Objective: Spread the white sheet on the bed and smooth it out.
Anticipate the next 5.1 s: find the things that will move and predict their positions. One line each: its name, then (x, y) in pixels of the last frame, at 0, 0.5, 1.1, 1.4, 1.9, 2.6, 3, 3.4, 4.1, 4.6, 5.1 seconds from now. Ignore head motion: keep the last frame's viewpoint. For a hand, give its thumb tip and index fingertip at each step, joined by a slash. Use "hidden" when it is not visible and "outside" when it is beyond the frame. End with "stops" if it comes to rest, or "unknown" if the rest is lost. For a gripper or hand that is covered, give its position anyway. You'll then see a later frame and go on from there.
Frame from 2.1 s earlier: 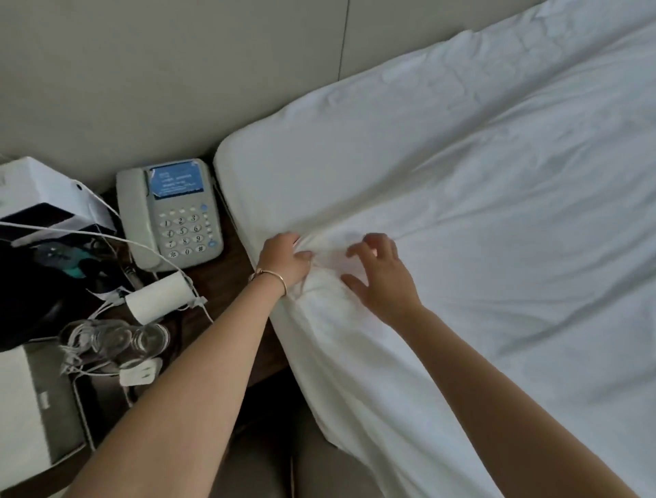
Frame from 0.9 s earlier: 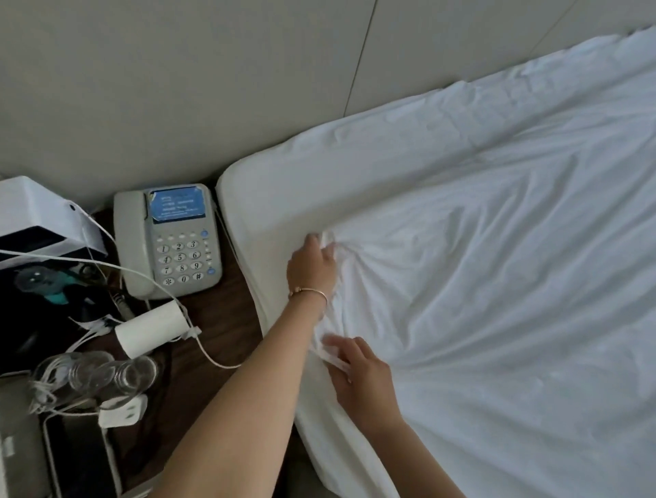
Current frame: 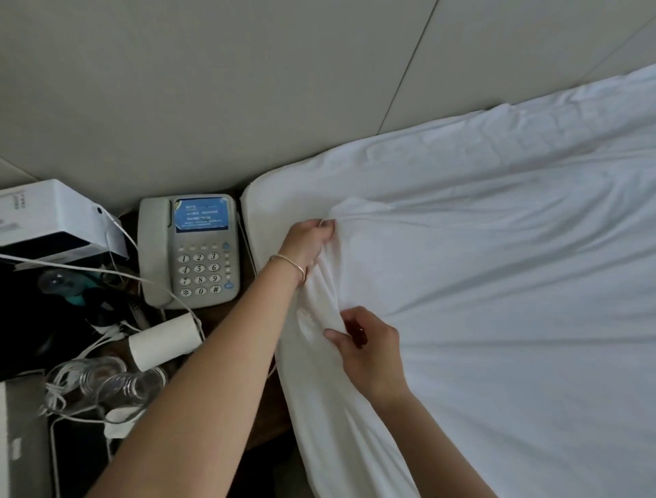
white bed sheet: (492, 313) (473, 289) (473, 314) (483, 310) (467, 274) (473, 315) (475, 325) (480, 316) (545, 326) (597, 360) (621, 414)
left hand: (334, 224)/(337, 234) (319, 246)/(323, 261) (279, 224)/(287, 247) (344, 250)/(336, 241) (323, 284)/(324, 258) (312, 270)/(297, 267) (277, 230)/(275, 239) (268, 213)/(271, 225) (335, 278)/(303, 247) (332, 260)/(317, 262) (323, 253)/(312, 246)
right hand: (329, 332)/(339, 331) (355, 264)/(356, 240) (382, 351)/(372, 346) (385, 281)/(370, 267) (382, 268)/(386, 260) (324, 349)/(346, 330) (355, 373)/(356, 380) (337, 352)/(340, 351) (347, 394)/(402, 356) (378, 399)/(383, 398) (433, 459)/(430, 462)

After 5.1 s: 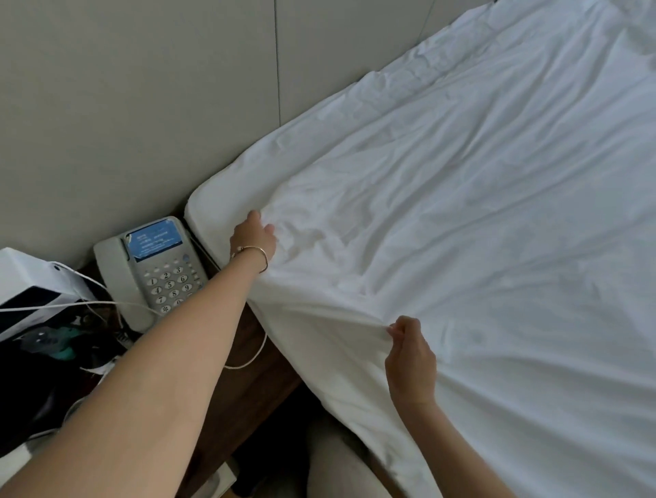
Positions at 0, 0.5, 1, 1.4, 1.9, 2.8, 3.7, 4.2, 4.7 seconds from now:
white bed sheet: (492, 236) (469, 249) (491, 271) (490, 252) (420, 208) (364, 231) (313, 221) (381, 235) (480, 320)
left hand: (266, 225)/(256, 224) (269, 227)/(263, 237) (269, 234)/(254, 232) (279, 217)/(269, 238) (294, 234)/(278, 225) (276, 222)/(268, 245) (199, 185)/(183, 203) (322, 295)/(326, 275) (373, 464)/(391, 438)
right hand: (399, 328)/(396, 330) (347, 352)/(351, 350) (394, 418)/(389, 426) (343, 324)/(348, 332) (315, 247)/(298, 213) (300, 197)/(319, 181) (231, 170)/(253, 164) (347, 295)/(346, 271) (423, 492)/(429, 460)

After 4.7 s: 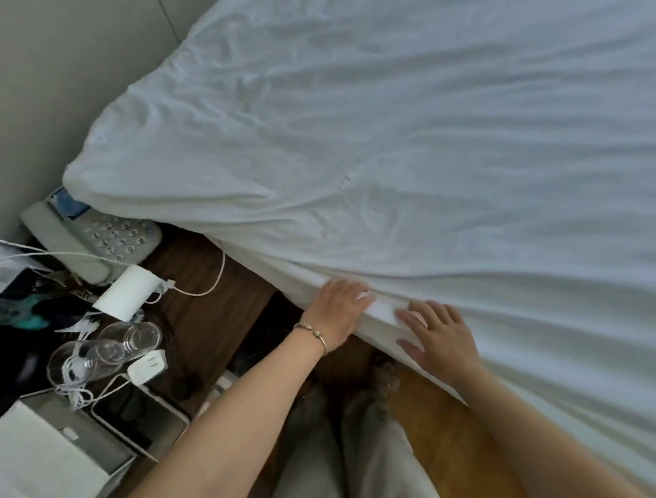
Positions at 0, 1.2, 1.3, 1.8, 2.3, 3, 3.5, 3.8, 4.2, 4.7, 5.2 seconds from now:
white bed sheet: (420, 169) (369, 144) (352, 134) (287, 101) (252, 125) (254, 121) (248, 125) (241, 132) (276, 107) (378, 171) (475, 223)
left hand: (351, 331)/(363, 306) (254, 252)/(237, 239) (243, 244)/(228, 230) (140, 205)/(144, 205) (183, 161)/(121, 158) (161, 158)/(123, 169) (123, 117)/(112, 146) (128, 132)/(133, 149) (218, 136)/(201, 119) (348, 250)/(350, 224) (464, 356)/(460, 347)
right hand: (400, 339)/(403, 314) (285, 271)/(282, 224) (277, 251)/(269, 210) (206, 161)/(199, 156) (156, 134)/(135, 117) (180, 91)/(190, 76) (177, 66)/(191, 66) (176, 53)/(167, 43) (243, 133)/(235, 113) (385, 263)/(378, 238) (520, 367)/(521, 369)

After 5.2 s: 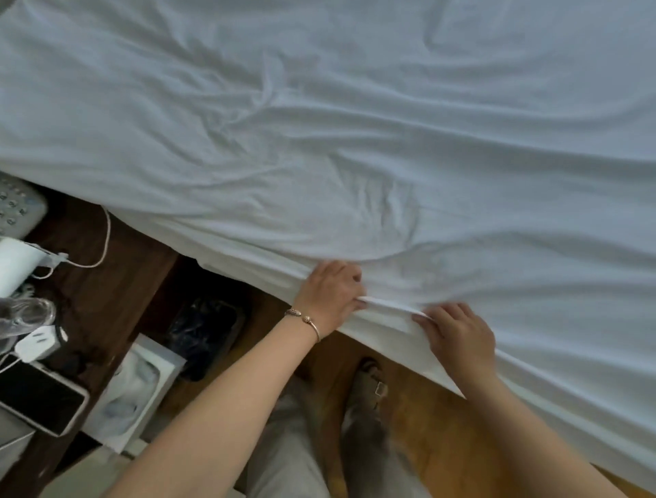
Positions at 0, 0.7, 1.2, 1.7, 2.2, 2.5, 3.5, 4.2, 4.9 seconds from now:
white bed sheet: (369, 164) (454, 191) (535, 235) (654, 300) outside outside outside outside outside
left hand: (363, 308)/(358, 299) (396, 340)/(383, 348) (547, 403)/(546, 377) (607, 456)/(598, 454) outside outside outside outside outside
right hand: (419, 314)/(424, 318) (511, 360)/(501, 357) (560, 405)/(603, 408) (654, 474)/(650, 476) outside outside outside outside outside

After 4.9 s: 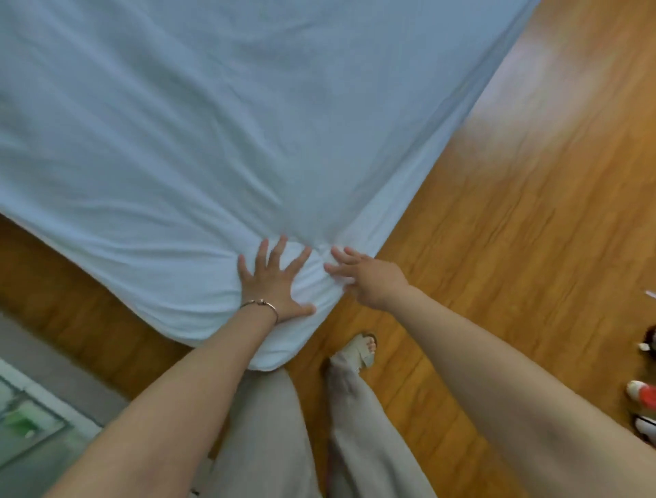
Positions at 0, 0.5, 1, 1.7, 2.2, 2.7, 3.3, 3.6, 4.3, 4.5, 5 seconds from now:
white bed sheet: (246, 133) (291, 48) outside outside outside outside outside outside outside outside outside
left hand: (317, 305)/(307, 247) (390, 165)/(345, 113) outside outside outside outside outside outside outside outside outside
right hand: (344, 282)/(326, 262) (401, 133)/(379, 114) outside outside outside outside outside outside outside outside outside

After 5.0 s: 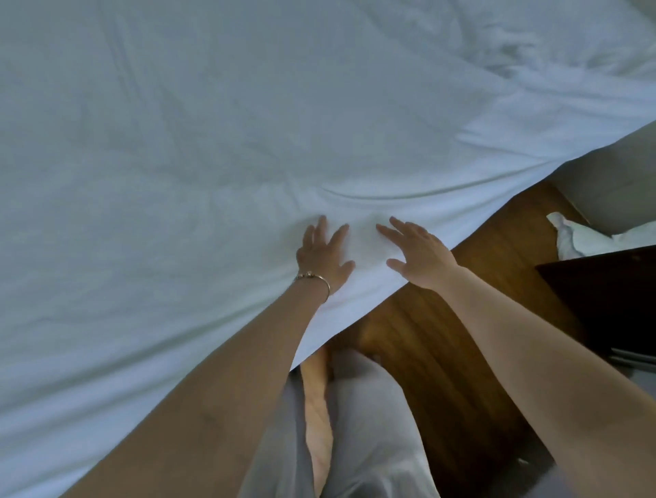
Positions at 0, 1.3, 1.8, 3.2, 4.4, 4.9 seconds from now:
white bed sheet: (246, 164) (474, 23) (522, 18) (562, 12) outside outside
left hand: (352, 260)/(345, 221) (567, 79)/(556, 77) (621, 42)/(610, 39) outside/(642, 45) (640, 44)/(641, 43) (655, 37)/(644, 43)
right hand: (388, 259)/(380, 221) (600, 84)/(588, 77) (635, 53)/(632, 39) outside outside outside

